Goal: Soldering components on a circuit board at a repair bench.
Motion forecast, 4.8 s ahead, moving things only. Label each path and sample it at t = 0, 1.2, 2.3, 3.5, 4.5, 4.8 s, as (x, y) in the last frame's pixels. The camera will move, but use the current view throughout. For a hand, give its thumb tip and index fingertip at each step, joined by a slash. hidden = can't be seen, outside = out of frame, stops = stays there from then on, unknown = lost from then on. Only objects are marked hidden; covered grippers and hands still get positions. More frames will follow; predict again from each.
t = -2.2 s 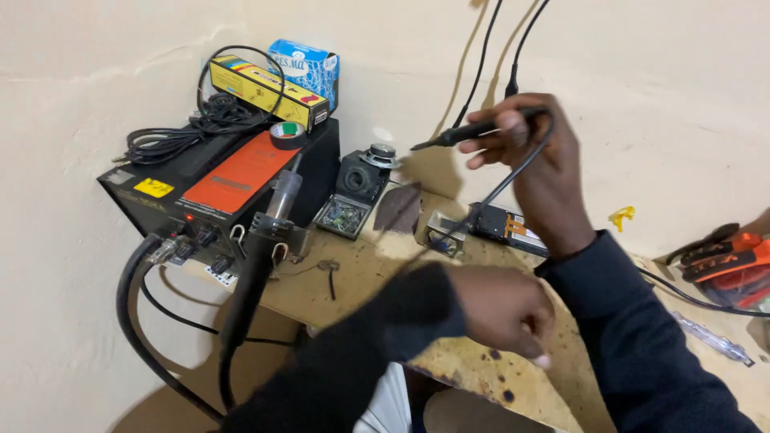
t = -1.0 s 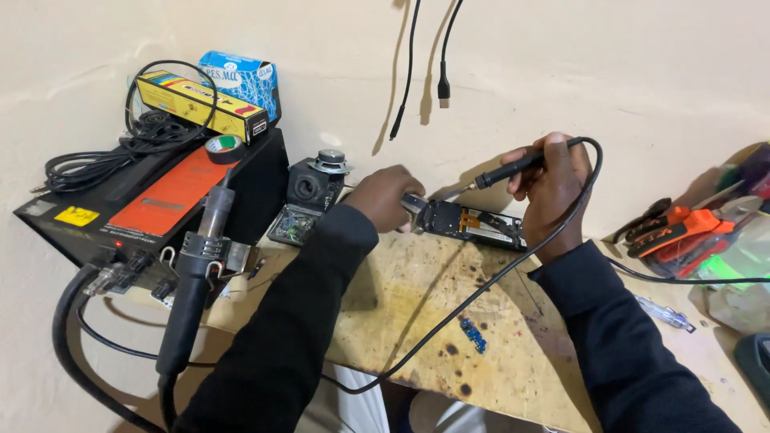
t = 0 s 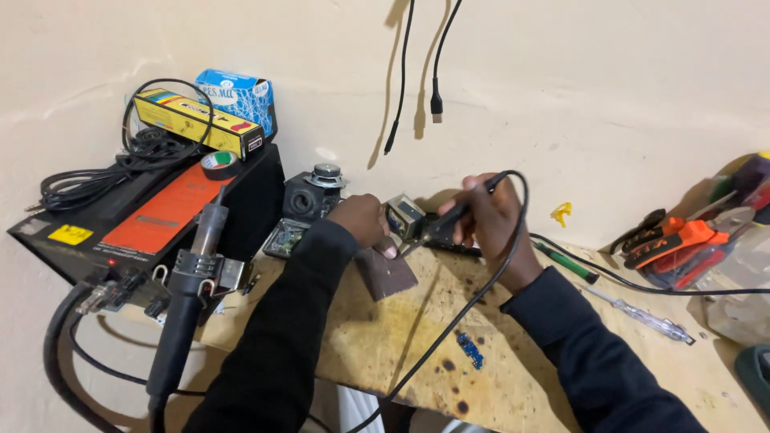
black corded soldering iron: (445, 220) (455, 229) (469, 211) (486, 211) (507, 201) (504, 203)
brown sandpaper piece: (387, 273) (392, 268) (392, 265) (386, 249) stops
left hand: (395, 249)/(384, 239) (383, 231)/(386, 236) (385, 239)/(388, 236) (336, 222)/(331, 217) (348, 263)/(341, 262) (330, 259)/(321, 264)
right hand: (472, 175)/(470, 181) (424, 244)/(428, 229) (440, 230)/(447, 211) (465, 214)/(479, 201) (490, 200)/(502, 192) (489, 201)/(502, 192)

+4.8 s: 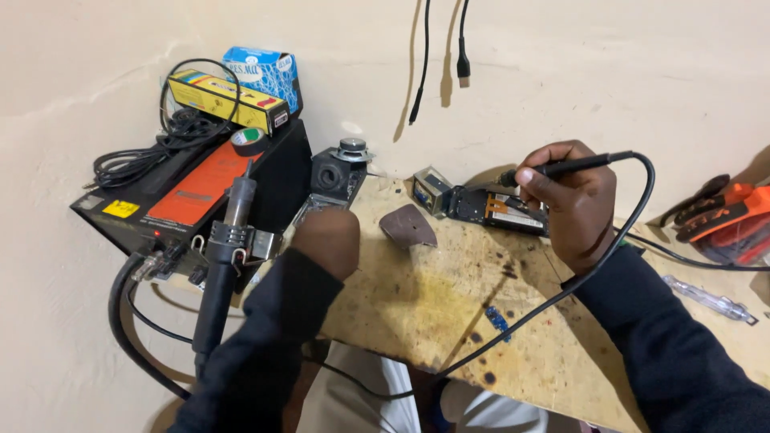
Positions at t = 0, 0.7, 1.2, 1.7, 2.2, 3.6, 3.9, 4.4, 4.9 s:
black corded soldering iron: (537, 173) (546, 171) (519, 185) (484, 197) (490, 193) (610, 174) (617, 176) (610, 177) (598, 183)
brown sandpaper piece: (408, 226) (408, 226) (408, 226) (420, 236) (426, 234) (381, 207) stops
small blue circuit board: (498, 322) (498, 322) (498, 322) (498, 322) (498, 322) (498, 322) (498, 322) (513, 341) (472, 250)
left hand: (357, 234)/(348, 239) (393, 231)/(388, 236) (405, 231)/(395, 229) (416, 208)/(417, 211) (416, 201)/(409, 210) (473, 261)/(491, 272) (487, 314)/(506, 294) (501, 339)/(524, 319) (470, 261)/(469, 253)
right hand: (520, 171)/(534, 162) (523, 169)/(538, 163) (490, 188)/(502, 181) (452, 210)/(459, 198) (467, 199)/(475, 188) (621, 155)/(621, 164) (621, 159)/(634, 166) (614, 164)/(634, 174) (596, 170)/(612, 168)

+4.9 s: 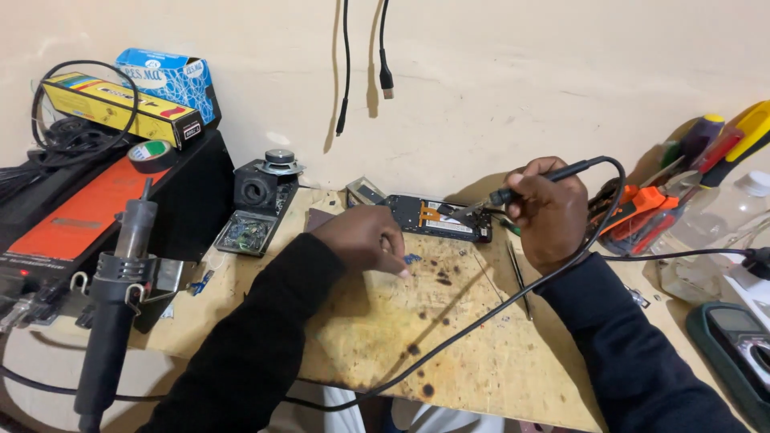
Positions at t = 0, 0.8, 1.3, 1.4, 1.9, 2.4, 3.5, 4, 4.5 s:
black corded soldering iron: (517, 190) (500, 202) (498, 196) (498, 196) (487, 201) (487, 207) (475, 218) stops
left hand: (407, 271)/(406, 263) (399, 221)/(405, 214) (403, 223)/(408, 223) (399, 223)/(406, 222) (398, 240)/(405, 237) (399, 235)/(403, 230) (400, 250)/(397, 255) (398, 245)/(394, 254) (396, 246)/(387, 256)
right hand: (514, 178)/(529, 176) (487, 198)/(501, 192) (484, 190)/(500, 187) (484, 189)/(498, 187) (471, 191)/(485, 194) (474, 197)/(487, 200) (460, 215)/(470, 215) stops

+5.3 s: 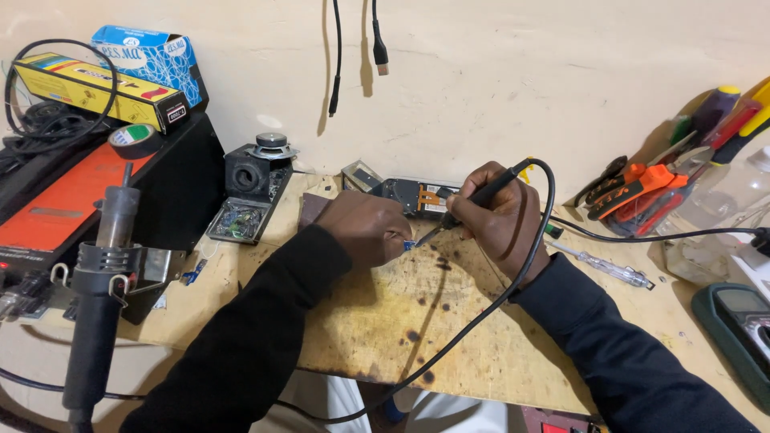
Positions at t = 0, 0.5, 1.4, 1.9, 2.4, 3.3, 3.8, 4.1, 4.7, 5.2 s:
left hand: (396, 234)/(386, 243) (394, 231)/(387, 237) (391, 227)/(398, 230) (389, 227)/(395, 235) (394, 228)/(399, 232) (399, 233)/(400, 235) (398, 233)/(400, 234) (399, 232)/(402, 233) (398, 231)/(402, 233) (392, 222)/(388, 226)

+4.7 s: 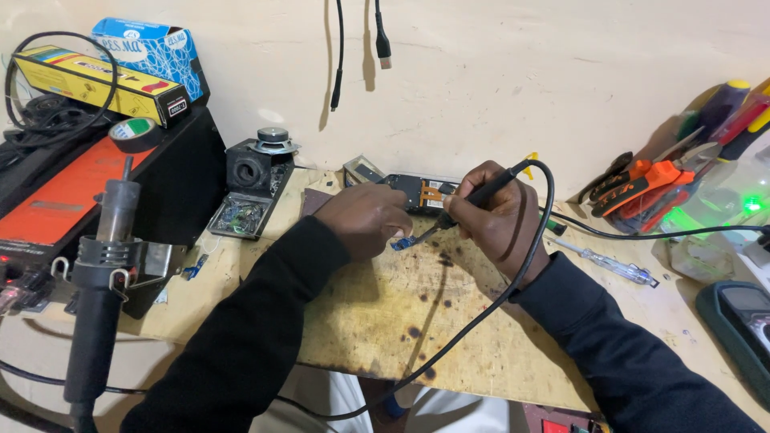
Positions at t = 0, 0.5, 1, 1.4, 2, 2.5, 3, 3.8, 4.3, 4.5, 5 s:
black corded soldering iron: (469, 202) (470, 202) (470, 203) (482, 197) (490, 193) (524, 153) (499, 169) (530, 186) (497, 199) (493, 201) (490, 202)
small blue circuit board: (403, 243) (403, 243) (403, 243) (403, 243) (415, 245) (405, 181) (407, 178) (415, 220) stops
left hand: (401, 228)/(404, 230) (394, 219)/(390, 222) (387, 218)/(383, 228) (392, 217)/(392, 221) (404, 243)/(401, 243) (398, 187)/(403, 183) (402, 188)/(400, 182) (413, 226)/(410, 222) stops
right hand: (451, 201)/(462, 202) (451, 201)/(463, 201) (450, 200)/(461, 201) (459, 193)/(471, 193) (470, 186)/(485, 186) (516, 142)/(520, 141) (472, 173)/(490, 154) (510, 183)/(532, 173) (478, 198)/(488, 192) (474, 200)/(481, 194) (470, 201)/(474, 196)

